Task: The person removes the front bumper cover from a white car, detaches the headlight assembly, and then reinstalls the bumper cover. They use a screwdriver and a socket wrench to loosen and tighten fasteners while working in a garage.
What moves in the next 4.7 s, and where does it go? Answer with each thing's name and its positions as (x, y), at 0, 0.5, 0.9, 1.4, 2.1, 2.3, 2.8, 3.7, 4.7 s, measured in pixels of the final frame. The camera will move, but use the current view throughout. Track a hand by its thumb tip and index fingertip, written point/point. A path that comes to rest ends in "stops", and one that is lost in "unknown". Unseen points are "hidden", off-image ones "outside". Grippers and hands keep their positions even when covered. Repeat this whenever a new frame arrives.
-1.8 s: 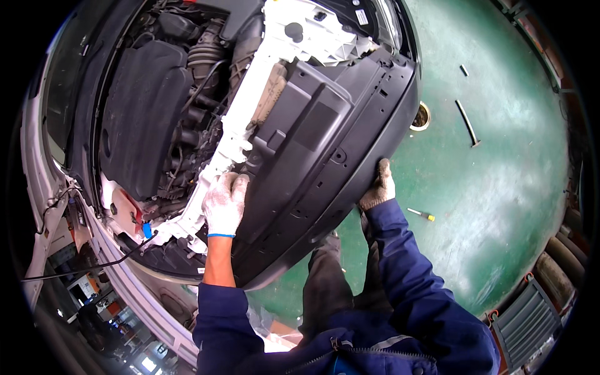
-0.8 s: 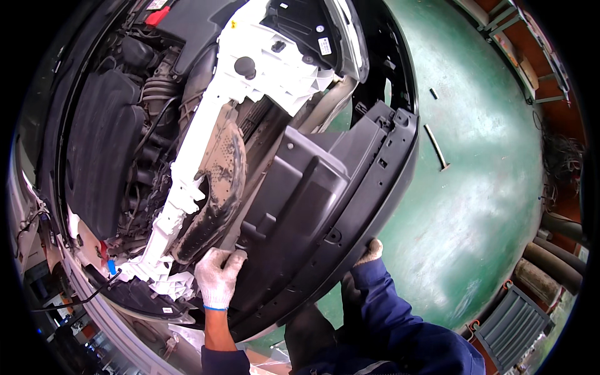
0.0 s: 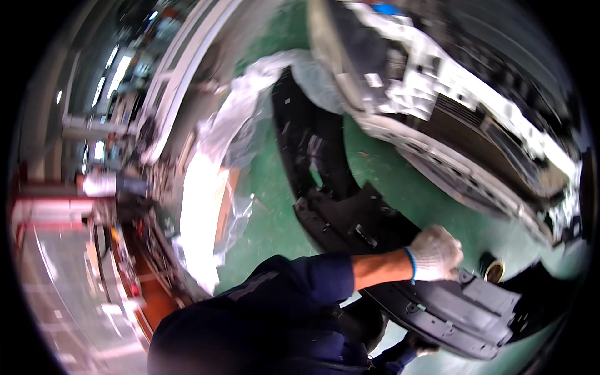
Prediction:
black front bumper cover: (412, 291) (386, 301) (328, 329) (196, 315) (147, 268) (142, 248) (146, 225) (157, 200) (199, 204)
left hand: (452, 276)/(441, 259) (410, 296)/(404, 275) (308, 338)/(302, 307) (147, 304)/(150, 290) (124, 264)/(127, 262) (125, 250)/(128, 251) (133, 233)/(135, 236) (128, 219)/(127, 221) (201, 241)/(202, 239)
right hand: (444, 337)/(446, 319) (445, 261)/(438, 242) (372, 243)/(366, 214) (210, 287)/(212, 261) (182, 309)/(171, 293) (167, 283)/(159, 264) (161, 248)/(155, 234) (173, 212)/(172, 226) (220, 239)/(222, 238)

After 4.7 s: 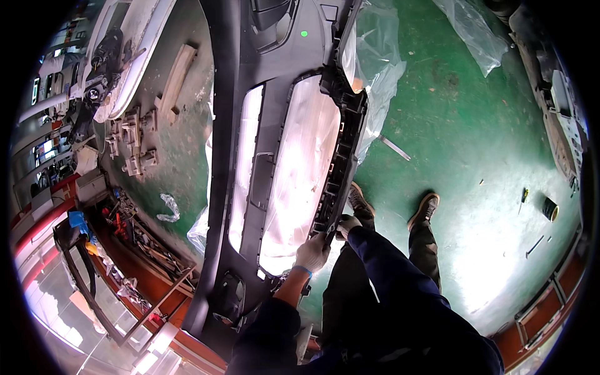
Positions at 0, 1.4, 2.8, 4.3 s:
black front bumper cover: (267, 169) (349, 128) hidden hidden
left hand: (326, 245)/(323, 240) (385, 221)/(385, 212) (567, 233)/(565, 222) unknown
right hand: (332, 222)/(330, 218) (447, 273)/(447, 270) (511, 294)/(511, 294) unknown

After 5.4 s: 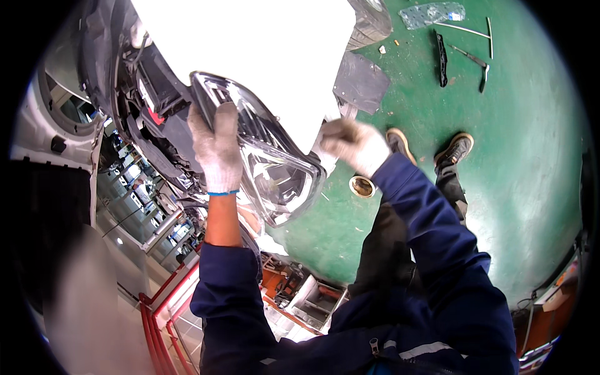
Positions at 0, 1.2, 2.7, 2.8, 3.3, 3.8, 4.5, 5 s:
dark gray plastic splash shield: (362, 82) (362, 82) (362, 82) (362, 82) (362, 82) (347, 78) (356, 69) (359, 106)
left hand: (225, 104)/(199, 102) (265, 104)/(207, 99) (222, 98)/(187, 97) (223, 96)/(184, 97) (366, 162)/(349, 136) (376, 111)/(360, 113) (373, 104)/(359, 102) (361, 138)/(349, 133)
right hand: (322, 143)/(321, 132) (294, 113)/(322, 95) (356, 159)/(366, 146) (371, 154)/(380, 141) (431, 120)/(434, 108) (449, 81)/(447, 70) (428, 82)/(422, 70) (422, 89)/(416, 76)

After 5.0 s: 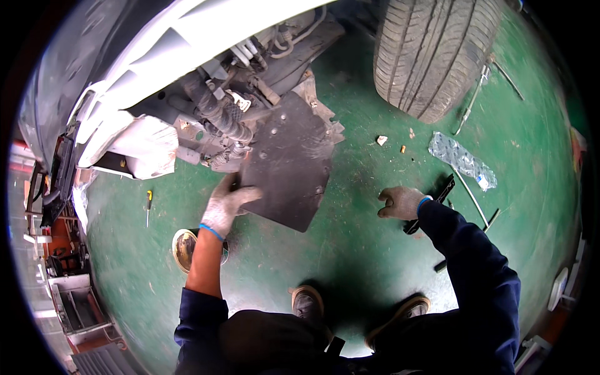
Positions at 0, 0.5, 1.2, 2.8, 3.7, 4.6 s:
dark gray plastic splash shield: (288, 164) (288, 156) (281, 153) stops
left hand: (254, 190)/(245, 172) (252, 193)/(247, 175) (340, 97)/(334, 94) unknown
right hand: (381, 215)/(383, 198) (419, 190)/(421, 175) (434, 180)/(449, 161) (428, 182)/(433, 170) (414, 195)/(417, 185) (414, 195)/(418, 187)

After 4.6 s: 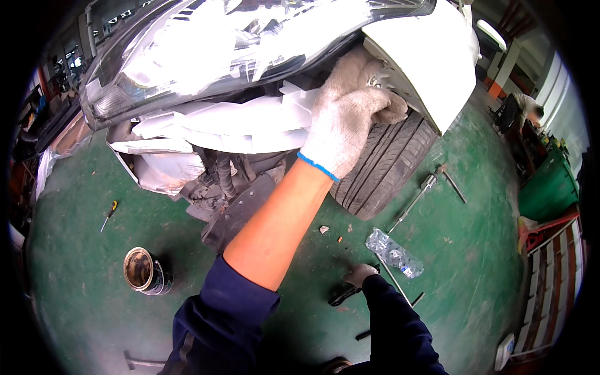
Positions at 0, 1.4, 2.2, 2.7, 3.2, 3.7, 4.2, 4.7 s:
left hand: (384, 97)/(387, 57) (382, 97)/(376, 56) (355, 84)/(344, 59) (372, 84)/(363, 65) (375, 86)/(368, 65) (359, 88)/(363, 62) (360, 90)/(362, 64) (361, 98)/(359, 73)
right hand: (345, 278)/(350, 272) (342, 279)/(348, 275) (334, 272)/(337, 268) stops

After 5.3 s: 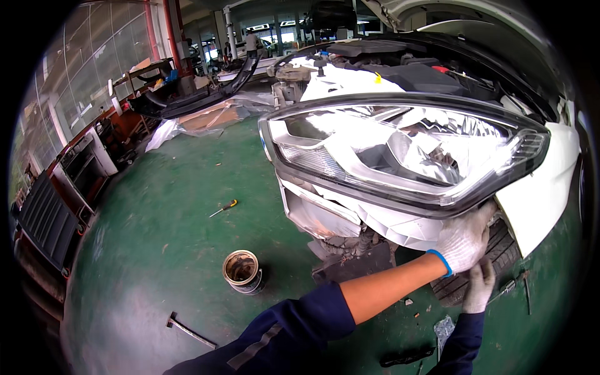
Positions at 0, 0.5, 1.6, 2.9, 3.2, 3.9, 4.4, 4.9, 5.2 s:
left hand: (481, 229)/(490, 205) (476, 228)/(485, 205) (477, 218)/(473, 210) (492, 224)/(498, 220) (496, 219)/(499, 213) (504, 225)/(512, 217) (505, 229)/(512, 208) (507, 223)/(512, 204) (509, 219)/(515, 215)
right hand: (473, 267)/(475, 256) (503, 241)/(502, 224) (485, 228)/(486, 212) (490, 228)/(489, 214) (502, 224)/(496, 206) unknown

